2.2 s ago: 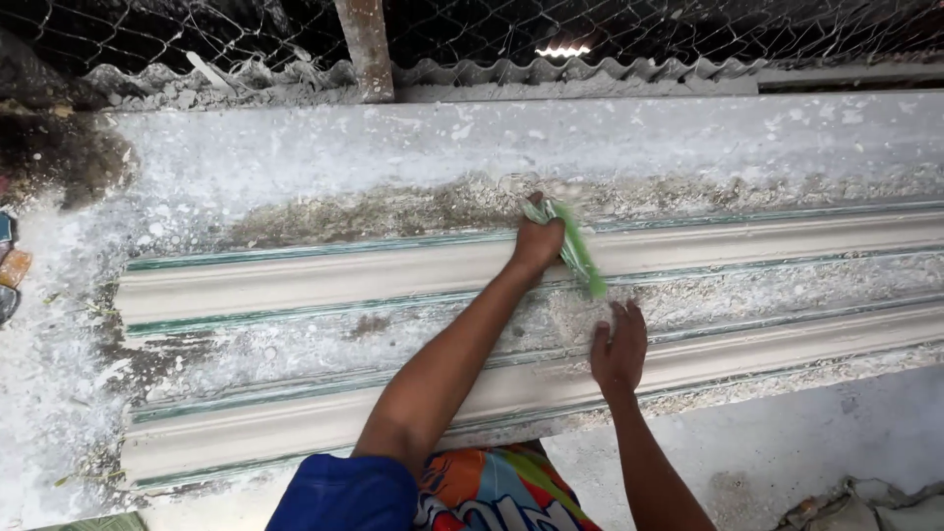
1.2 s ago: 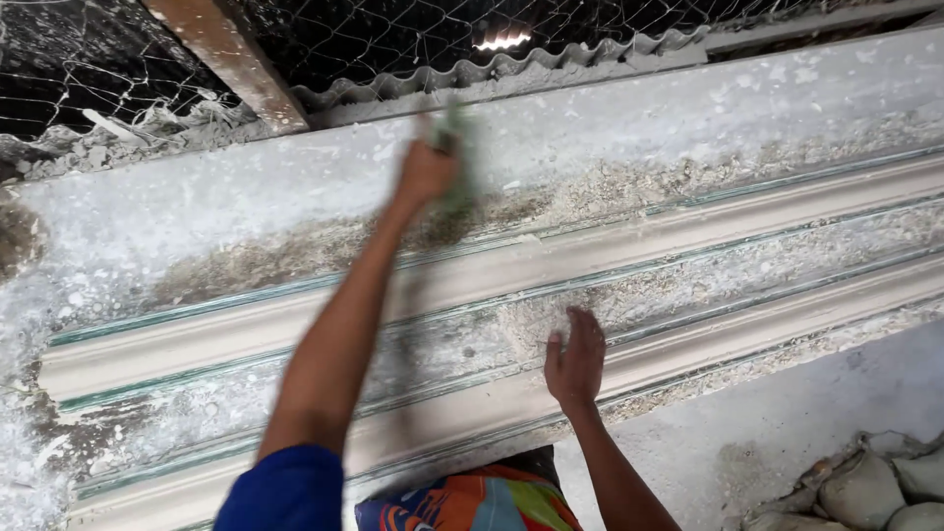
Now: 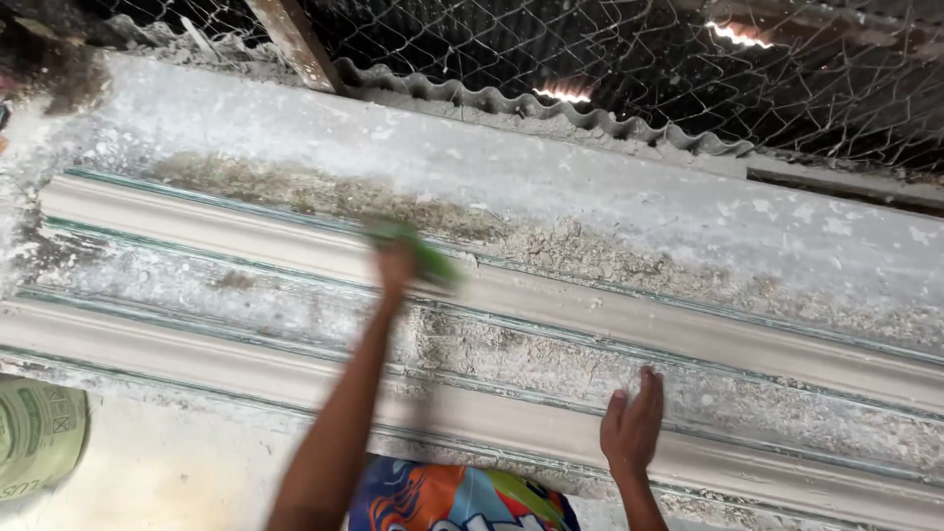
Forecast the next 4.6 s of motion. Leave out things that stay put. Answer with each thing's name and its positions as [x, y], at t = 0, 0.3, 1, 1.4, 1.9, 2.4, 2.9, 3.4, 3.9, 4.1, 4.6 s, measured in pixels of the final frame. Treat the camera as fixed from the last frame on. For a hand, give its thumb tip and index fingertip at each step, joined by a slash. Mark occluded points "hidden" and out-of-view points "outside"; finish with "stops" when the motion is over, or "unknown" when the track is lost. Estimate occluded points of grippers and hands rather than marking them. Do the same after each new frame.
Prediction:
green scrub brush: [416, 254] [588, 282] [520, 201] [485, 187] [265, 288] [408, 293] [524, 355] [195, 327] [343, 319] [160, 334] [433, 388]
left hand: [427, 249]/[419, 250] [569, 258]/[556, 219] [533, 203]/[508, 182] [488, 179]/[468, 145] [257, 278]/[252, 272] [405, 280]/[360, 250] [508, 361]/[499, 320] [216, 328]/[206, 333] [312, 336]/[330, 322] [184, 340]/[166, 326] [341, 387]/[348, 371]
right hand: [619, 390]/[643, 366] [629, 391]/[653, 368] [620, 384]/[636, 364] [624, 385]/[642, 366] [612, 382]/[627, 362] [616, 377]/[628, 357] [618, 379]/[629, 360] [617, 377]/[628, 357] [632, 440]/[646, 421] outside outside

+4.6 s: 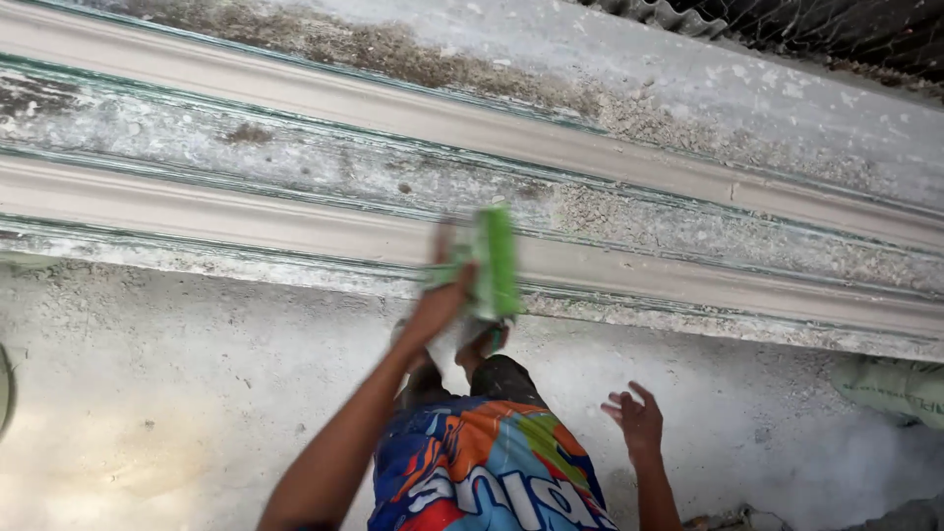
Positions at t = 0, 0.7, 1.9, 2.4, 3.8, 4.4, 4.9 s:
green scrub brush: [484, 265] [598, 335] [493, 297] [732, 352] [612, 271] [495, 204] [579, 138]
left hand: [393, 271]/[394, 258] [591, 349]/[585, 305] [514, 303]/[468, 293] [726, 359]/[723, 311] [611, 269]/[597, 264] [491, 205]/[476, 184] [587, 131]/[544, 118]
right hand: [640, 398]/[646, 394] [666, 353]/[640, 346] [701, 354]/[678, 349] [705, 347]/[683, 340] [721, 258]/[719, 246] stops

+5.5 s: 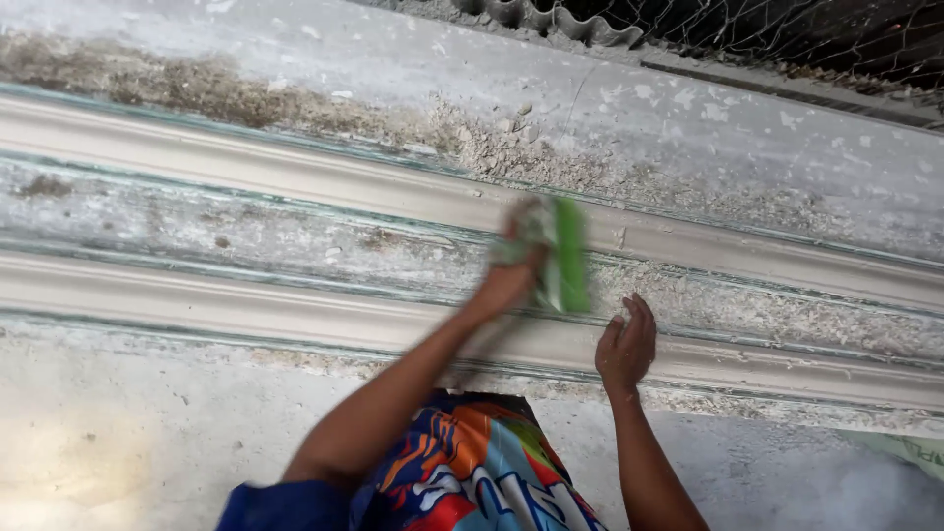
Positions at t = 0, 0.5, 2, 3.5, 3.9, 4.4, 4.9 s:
green scrub brush: [553, 254] [571, 228] [515, 30] [571, 248] [555, 238] [667, 326] [670, 379]
left hand: [566, 232]/[531, 197] [566, 218]/[545, 179] [521, 35]/[517, 29] [551, 259]/[557, 242] [543, 256]/[538, 226] [662, 323]/[648, 273] [660, 364]/[645, 320]
right hand: [622, 314]/[624, 299] [619, 315]/[620, 298] [701, 309]/[732, 285] [743, 320]/[735, 317] [770, 344]/[762, 346] [709, 342]/[706, 316] [752, 404]/[756, 386]

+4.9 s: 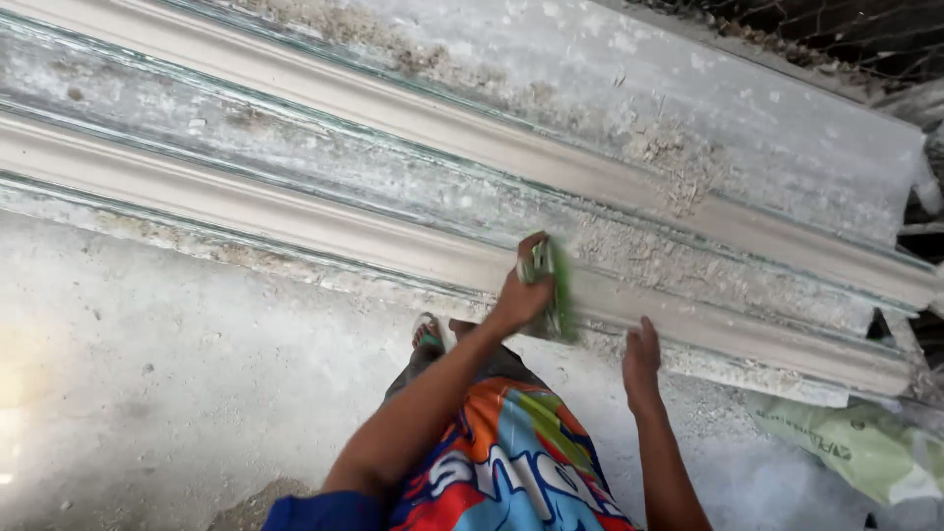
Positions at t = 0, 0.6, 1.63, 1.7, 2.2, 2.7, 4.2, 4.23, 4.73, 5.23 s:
green scrub brush: [550, 286] [438, 283] [554, 354] [499, 329] [686, 394] [661, 367] [607, 229] [583, 206] [659, 225] [574, 276]
left hand: [541, 270]/[532, 226] [435, 306]/[426, 280] [543, 359]/[517, 321] [494, 338]/[459, 315] [672, 393]/[659, 352] [657, 383]/[640, 353] [595, 221]/[577, 181] [571, 204]/[551, 165] [649, 219]/[640, 173] [570, 283]/[554, 258]
right hand: [635, 327]/[646, 316] [604, 383]/[588, 379] [701, 380]/[675, 369] [710, 383]/[685, 373] [714, 372]/[690, 373] [737, 390]/[702, 385] [673, 273]/[689, 251] stops

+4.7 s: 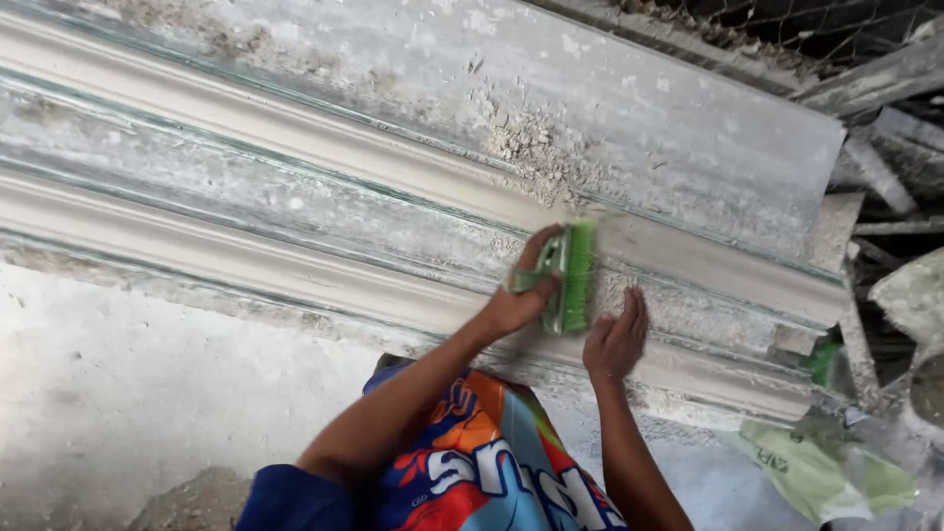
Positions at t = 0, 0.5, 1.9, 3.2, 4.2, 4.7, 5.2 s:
green scrub brush: [566, 277] [506, 314] [582, 214] [648, 105] [624, 221] [732, 309] [680, 274]
left hand: [555, 270]/[548, 217] [500, 322]/[487, 293] [575, 169]/[578, 169] [633, 127]/[639, 105] [634, 206]/[632, 187] [750, 281]/[739, 272] [684, 280]/[665, 255]
right hand: [609, 310]/[628, 289] [610, 314]/[625, 292] [602, 296]/[628, 274] [607, 274]/[649, 259] [751, 350]/[771, 333] [830, 303]/[798, 299] [835, 281]/[804, 279]

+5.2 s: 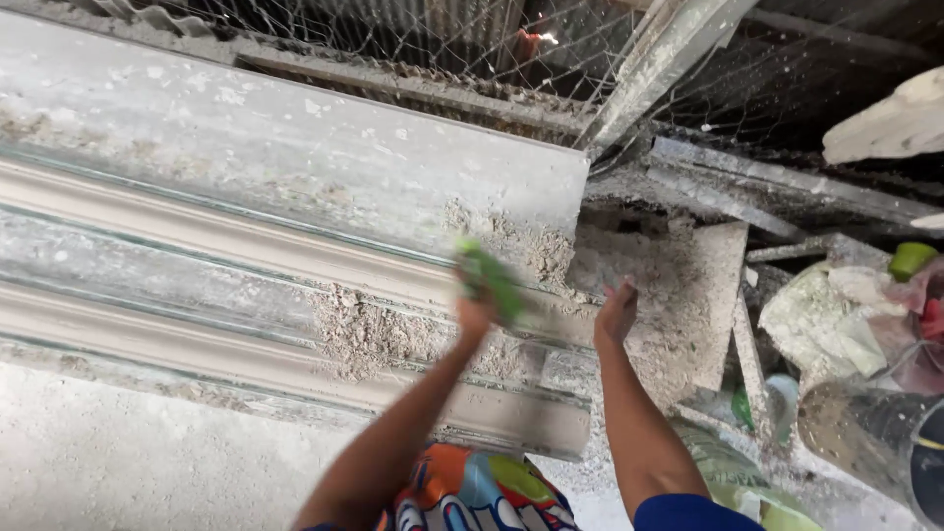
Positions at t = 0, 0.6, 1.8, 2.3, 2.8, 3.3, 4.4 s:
green scrub brush: [487, 283] [348, 178] [580, 192] [492, 273] [503, 298] [302, 297] [240, 302]
long plaster cornice molding: [103, 207] [103, 207] [103, 207] [103, 207] [103, 207] [103, 207] [27, 156]
left hand: [488, 288]/[474, 266] [365, 179]/[341, 157] [576, 203]/[568, 153] [496, 280]/[458, 251] [494, 290]/[487, 246] [313, 289]/[275, 262] [218, 303]/[180, 290]
right hand: [631, 276]/[618, 278] [624, 269]/[625, 272] [625, 265]/[621, 264] [620, 268]/[602, 268] [653, 372]/[655, 366] [605, 334]/[583, 331] [597, 289]/[592, 294]

